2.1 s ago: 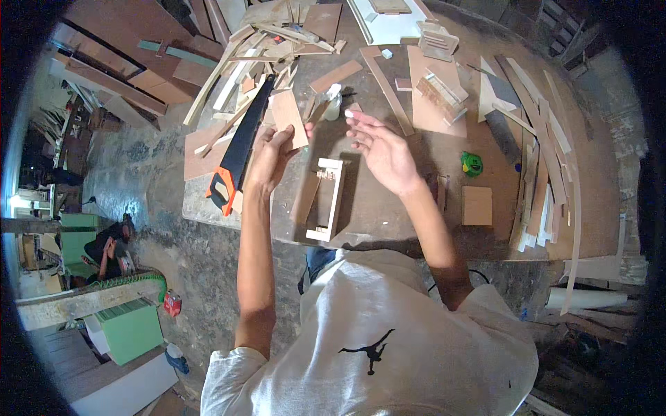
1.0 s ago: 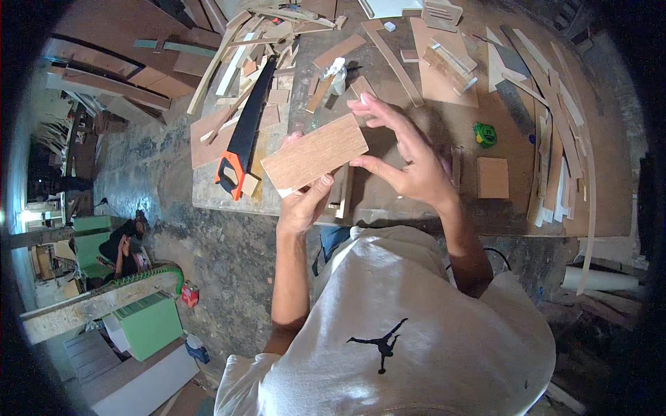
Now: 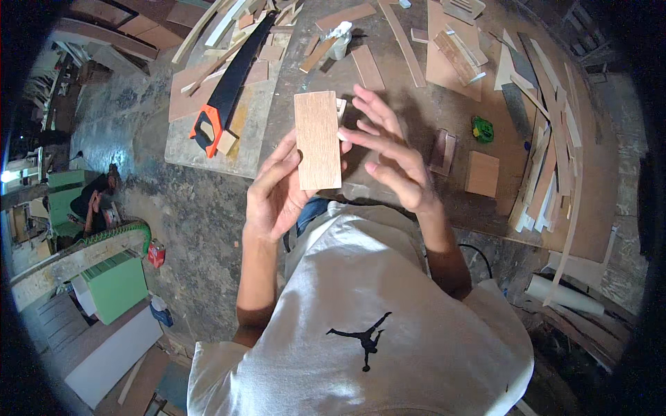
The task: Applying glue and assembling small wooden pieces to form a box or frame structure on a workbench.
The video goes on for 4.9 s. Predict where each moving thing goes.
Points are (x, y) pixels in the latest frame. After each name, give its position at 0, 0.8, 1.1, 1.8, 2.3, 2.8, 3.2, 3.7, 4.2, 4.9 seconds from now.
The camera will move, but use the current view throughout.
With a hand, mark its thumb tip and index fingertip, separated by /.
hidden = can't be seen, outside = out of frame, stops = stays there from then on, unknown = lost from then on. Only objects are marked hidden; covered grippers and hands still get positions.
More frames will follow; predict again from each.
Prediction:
rectangular plywood panel: (317, 140) (313, 140) (313, 142) (312, 135) (314, 138) (305, 135) (299, 137) (293, 139) (286, 124) (289, 130)
left hand: (299, 156)/(317, 121) (300, 150)/(317, 130) (300, 149)/(319, 130) (304, 149)/(308, 125) (303, 150)/(308, 123) (300, 151)/(305, 125) (294, 152)/(295, 126) (290, 151)/(294, 125) (278, 138)/(282, 113) (274, 147)/(290, 113)
right hand: (373, 169)/(343, 137) (364, 184)/(332, 167) (376, 173)/(335, 167) (373, 175)/(338, 177) (383, 157)/(342, 167) (378, 132)/(350, 114) (348, 44)/(354, 25) (339, 44)/(348, 27) (354, 67)/(333, 46) (365, 121)/(322, 126)

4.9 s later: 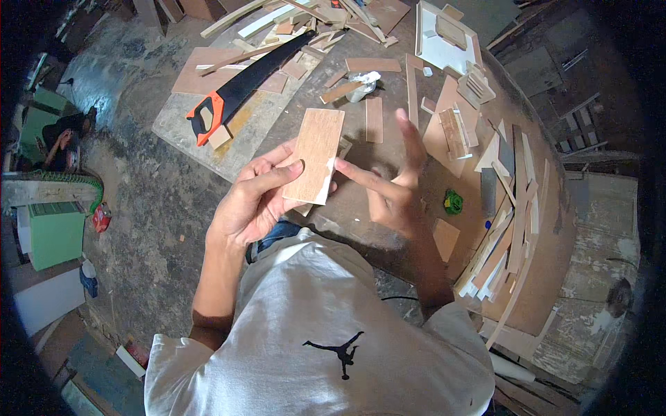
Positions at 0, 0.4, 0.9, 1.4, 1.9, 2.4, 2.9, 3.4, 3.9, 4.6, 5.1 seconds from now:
rectangular plywood panel: (314, 156) (318, 151) (317, 148) (312, 149) (300, 155) (303, 155) (302, 151) (315, 150) (313, 154) (320, 163) (325, 166)
left hand: (301, 167)/(316, 140) (307, 169)/(314, 138) (309, 164)/(310, 130) (303, 162)/(304, 133) (294, 169)/(296, 142) (296, 170)/(299, 140) (296, 168)/(298, 137) (306, 166)/(310, 135) (304, 169)/(310, 138) (307, 178)/(312, 150) (309, 181)/(318, 152)
right hand: (375, 171)/(341, 163) (376, 172)/(346, 158) (370, 184)/(336, 177) (376, 100)/(385, 84) (358, 89)/(380, 75) (358, 89)/(379, 76) (372, 93)/(366, 78) (364, 162)/(339, 145) (369, 165)/(337, 154) (376, 157)/(340, 151) (386, 154)/(357, 140)

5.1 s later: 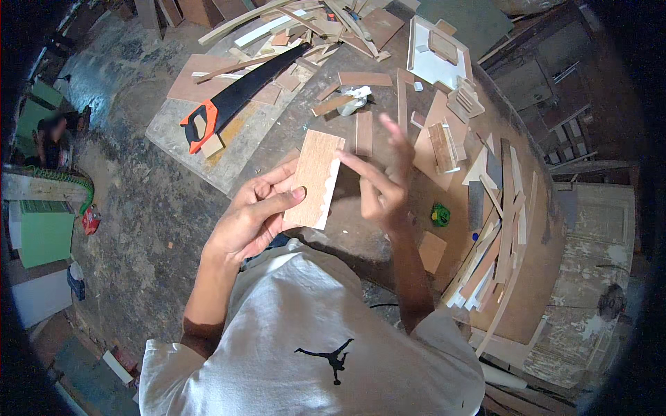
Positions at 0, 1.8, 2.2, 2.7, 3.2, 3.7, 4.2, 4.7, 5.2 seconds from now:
rectangular plywood panel: (315, 179) (321, 179) (317, 174) (321, 177) (317, 174) (288, 150) (285, 157) (289, 153) (292, 150)
left hand: (300, 194)/(309, 165) (304, 200)/(308, 162) (306, 196)/(306, 157) (306, 198)/(310, 158) (305, 191)/(307, 158) (281, 164)/(283, 139) (279, 169)/(280, 145) (282, 163)/(283, 141) (284, 161)/(289, 137)
right hand: (375, 168)/(347, 154) (381, 165)/(358, 138) (378, 172)/(347, 148) (385, 164)/(345, 153) (390, 158)/(357, 133) (373, 144)/(369, 125) (360, 109)/(368, 93) (377, 102)/(372, 92) (325, 212)/(313, 184)

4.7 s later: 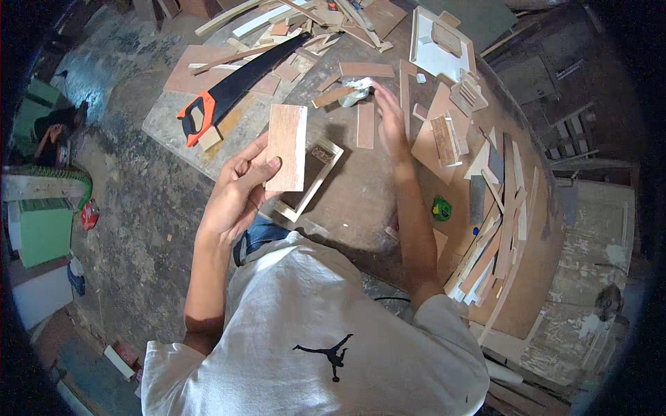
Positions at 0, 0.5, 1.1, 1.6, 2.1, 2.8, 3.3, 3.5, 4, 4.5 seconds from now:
rectangular plywood panel: (286, 148) (290, 145) (289, 151) (292, 156) (299, 160) (303, 169) (304, 167) (306, 170) (289, 158) (306, 163)
left hand: (279, 159)/(280, 134) (281, 156)/(286, 131) (280, 163)/(287, 137) (284, 166)/(290, 142) (290, 172)/(297, 146) (289, 183)/(295, 153) (292, 180)/(298, 150) (293, 186)/(299, 154) (279, 172)/(286, 143) (294, 176)/(298, 145)
right hand: (377, 93)/(372, 82) (324, 208)/(312, 180) (329, 198)/(319, 175) (322, 202)/(311, 180) (321, 206)/(313, 177) (354, 161)/(333, 128) (356, 149)/(348, 119) (349, 153)/(333, 131) (333, 216)/(306, 205) (371, 162)/(340, 127)

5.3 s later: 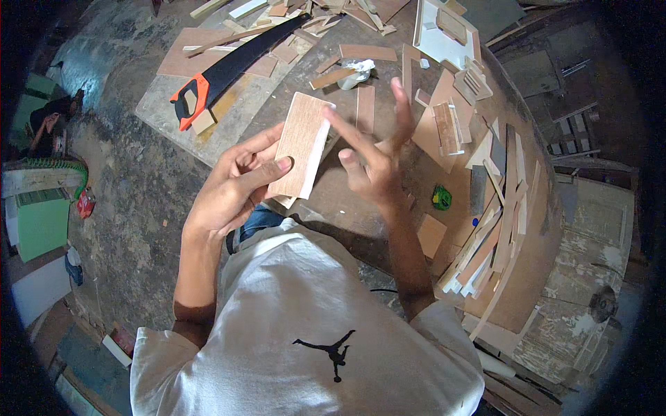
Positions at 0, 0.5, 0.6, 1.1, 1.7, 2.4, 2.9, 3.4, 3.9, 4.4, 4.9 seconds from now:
rectangular plywood panel: (301, 146) (300, 150) (296, 146) (317, 150) (307, 149) (319, 145) (271, 119) (230, 138) (267, 136) stops
left hand: (291, 160)/(295, 127) (293, 161)/(298, 129) (291, 160)/(297, 127) (297, 163)/(303, 132) (292, 160)/(296, 133) (286, 149)/(308, 133) (251, 124)/(269, 107) (233, 145)/(245, 129) (272, 148)/(272, 127) (319, 157)/(326, 142) (320, 157)/(324, 147)
right hand: (336, 152)/(328, 117) (346, 150)/(333, 123) (329, 191)/(319, 159) (338, 175)/(331, 129) (347, 183)/(332, 142) (351, 142)/(344, 107) (351, 178)/(339, 139) (395, 190)/(389, 180) (379, 179)/(374, 168) (348, 162)/(361, 144) (374, 97)/(384, 82)

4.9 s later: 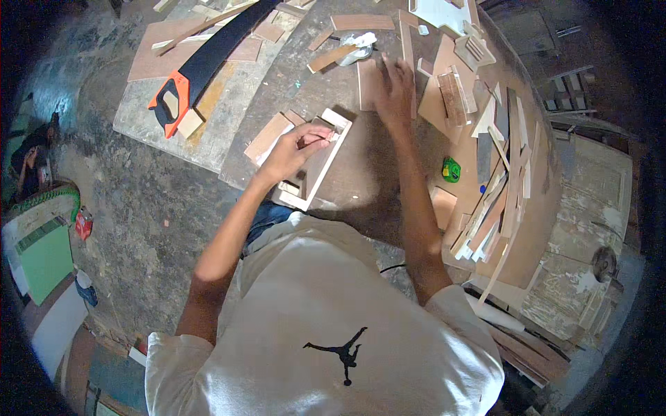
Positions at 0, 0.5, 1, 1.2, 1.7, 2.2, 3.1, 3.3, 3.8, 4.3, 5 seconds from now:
small notched wooden piece: (331, 135) (318, 135) (301, 134) (319, 144) (335, 161) (337, 162) (344, 165) (348, 165) (346, 164) (352, 157) (352, 134)
left hand: (326, 145)/(328, 133) (317, 144)/(319, 133) (295, 149)/(291, 131) (303, 156)/(296, 134) (315, 180)/(310, 150) (316, 183)/(306, 141) (313, 181)/(306, 145) (313, 181)/(308, 144) (315, 180)/(308, 143) (321, 173)/(311, 135) (320, 147)/(317, 129)
right hand: (376, 73)/(386, 55) (366, 56)/(373, 37) (346, 142)/(362, 101) (326, 164)/(350, 109) (331, 170)/(369, 118) (329, 174)/(349, 147) (340, 172)/(371, 146) (343, 171)/(370, 150) (342, 172)/(364, 153) (339, 174)/(392, 134) (346, 148)/(384, 107)

